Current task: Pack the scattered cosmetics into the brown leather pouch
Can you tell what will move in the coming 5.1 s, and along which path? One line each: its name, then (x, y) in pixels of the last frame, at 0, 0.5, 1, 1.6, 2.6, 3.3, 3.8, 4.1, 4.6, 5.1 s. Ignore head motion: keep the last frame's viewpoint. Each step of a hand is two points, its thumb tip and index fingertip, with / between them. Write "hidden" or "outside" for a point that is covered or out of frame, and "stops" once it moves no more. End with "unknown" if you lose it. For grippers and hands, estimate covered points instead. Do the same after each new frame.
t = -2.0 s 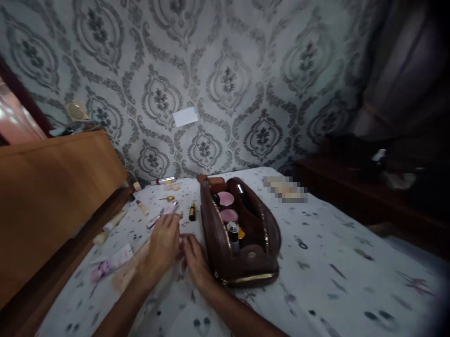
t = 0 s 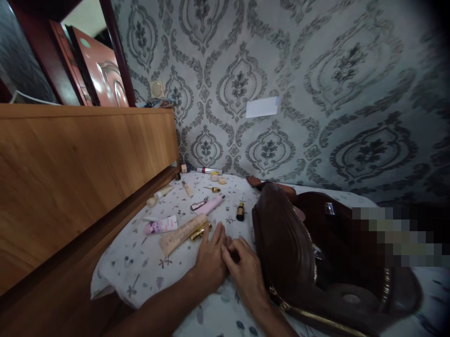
left hand: (232, 254)/(231, 238) (230, 256)/(231, 239) (230, 256)/(230, 237) (230, 256)/(230, 239) (229, 252)/(233, 235) (229, 252)/(230, 235) (226, 247)/(227, 225) (227, 246)/(232, 222) stops

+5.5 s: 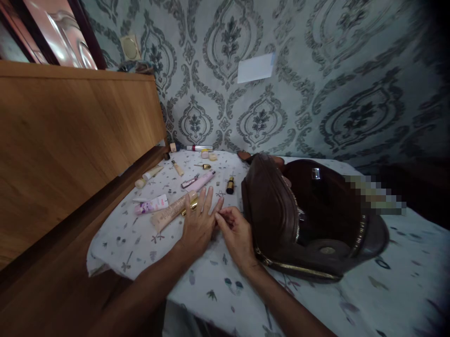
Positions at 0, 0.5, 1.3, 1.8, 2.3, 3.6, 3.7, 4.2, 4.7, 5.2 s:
pink floral cream tube: (152, 204) (152, 204) (152, 204) (152, 204) (152, 204) (156, 202) (156, 201) (154, 194) (169, 191) (164, 192)
left hand: (215, 216)/(224, 197) (215, 215)/(222, 196) (211, 214)/(216, 195) (211, 214)/(220, 195) (217, 218)/(222, 201) (156, 207)/(159, 198) (156, 208)/(159, 198) (156, 187)/(154, 190) (164, 175)/(165, 176) (181, 206)/(183, 206)
right hand: (216, 213)/(218, 216) (214, 214)/(218, 212) (209, 221)/(211, 229) (210, 218)/(213, 220) (216, 211)/(220, 218) (190, 229)/(182, 223) (192, 223)/(184, 213) (196, 219)/(189, 203) (197, 218)/(187, 206) (200, 217)/(196, 202)

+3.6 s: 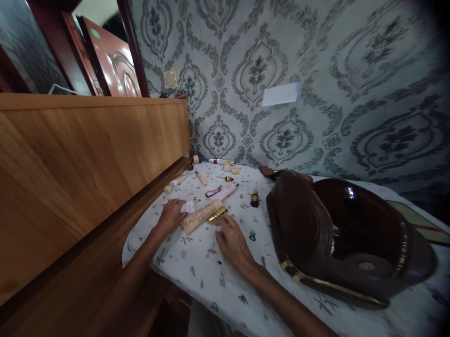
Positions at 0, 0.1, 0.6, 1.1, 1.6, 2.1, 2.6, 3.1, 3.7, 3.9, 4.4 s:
pink floral cream tube: (186, 207) (185, 206) (183, 199) (193, 198) stops
shiny gold cosmetic tube: (217, 214) (217, 214) (217, 214) (217, 214) (218, 213) (219, 217) (217, 214) (217, 214) (227, 207) stops
left hand: (186, 211)/(188, 204) (186, 212)/(188, 203) (186, 193)/(183, 196) (191, 184)/(190, 184) (210, 212)/(211, 213) (215, 222)/(216, 222) (212, 215)/(214, 213) (208, 203)/(209, 208) (222, 192)/(221, 197) (220, 193)/(219, 198) (218, 195)/(221, 196)
right hand: (220, 234)/(212, 228) (221, 229)/(213, 219) (223, 226)/(216, 211) (224, 226)/(215, 214) (227, 225)/(223, 210) (226, 227)/(220, 213) (229, 222)/(227, 211) (223, 217)/(223, 213) (236, 209)/(231, 211) (234, 210)/(229, 214) (233, 210)/(230, 217)

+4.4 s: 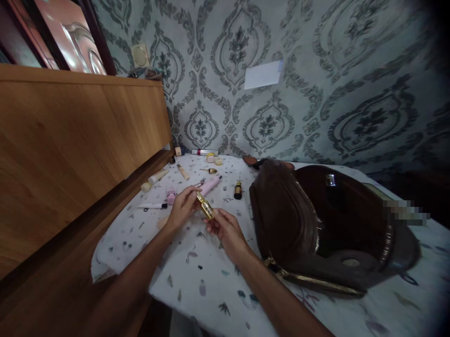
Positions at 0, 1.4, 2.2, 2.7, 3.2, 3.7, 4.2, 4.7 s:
shiny gold cosmetic tube: (205, 206) (205, 206) (217, 203) (242, 183) (366, 183) (337, 204) (327, 212) (322, 220)
left hand: (197, 192)/(201, 192) (198, 193)/(200, 195) (214, 190)/(214, 192) (243, 166)/(235, 166) (393, 160)/(374, 161) (347, 190)/(349, 192) (338, 199)/(327, 193) (328, 210)/(320, 200)
right hand: (212, 209)/(210, 215) (213, 209)/(209, 214) (228, 203)/(225, 207) (232, 206)/(225, 209) stops

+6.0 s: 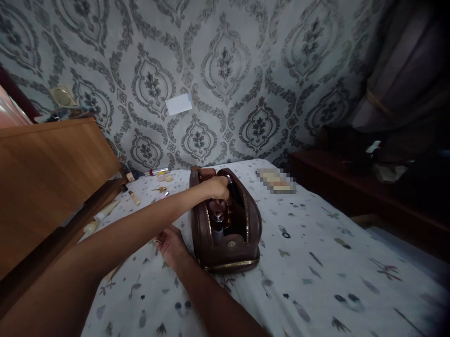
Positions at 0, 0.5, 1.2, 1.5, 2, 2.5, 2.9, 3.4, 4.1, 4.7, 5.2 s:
small dark bottle with gold cap and label: (182, 203) (182, 203) (182, 203) (182, 203) (182, 203) (182, 203) (182, 203) (181, 200) (146, 223) (143, 231) (145, 229)
left hand: (226, 204)/(226, 201) (169, 178)/(165, 170) (194, 187)/(199, 189) (181, 173)/(186, 173) (122, 188)/(121, 186) (167, 201)/(168, 200) (177, 201)/(178, 202) (180, 203)/(181, 201) (145, 224)/(149, 219) (132, 220)/(134, 226) (133, 220)/(140, 219)
right hand: (158, 225)/(161, 227) (159, 223)/(158, 225) (156, 224)/(154, 228) (151, 230)/(151, 229) (118, 265)/(109, 266) (142, 234)/(137, 238) (153, 226)/(150, 231) (161, 218)/(152, 223) (148, 228)/(148, 229) (140, 235)/(147, 234) (144, 229)/(147, 232)

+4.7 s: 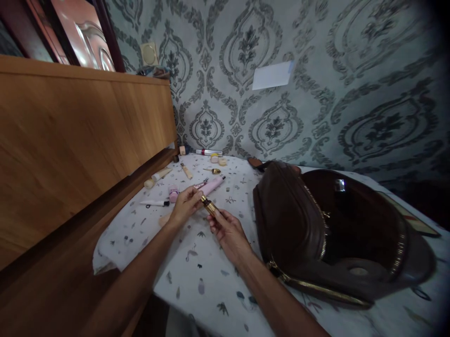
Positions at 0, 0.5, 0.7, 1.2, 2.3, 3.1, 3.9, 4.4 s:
left hand: (204, 192)/(200, 198) (205, 192)/(206, 193) (201, 189)/(202, 198) (202, 189)/(199, 197) (202, 189)/(200, 196) (202, 190)/(206, 191) (203, 192)/(202, 193) (203, 192)/(205, 188)

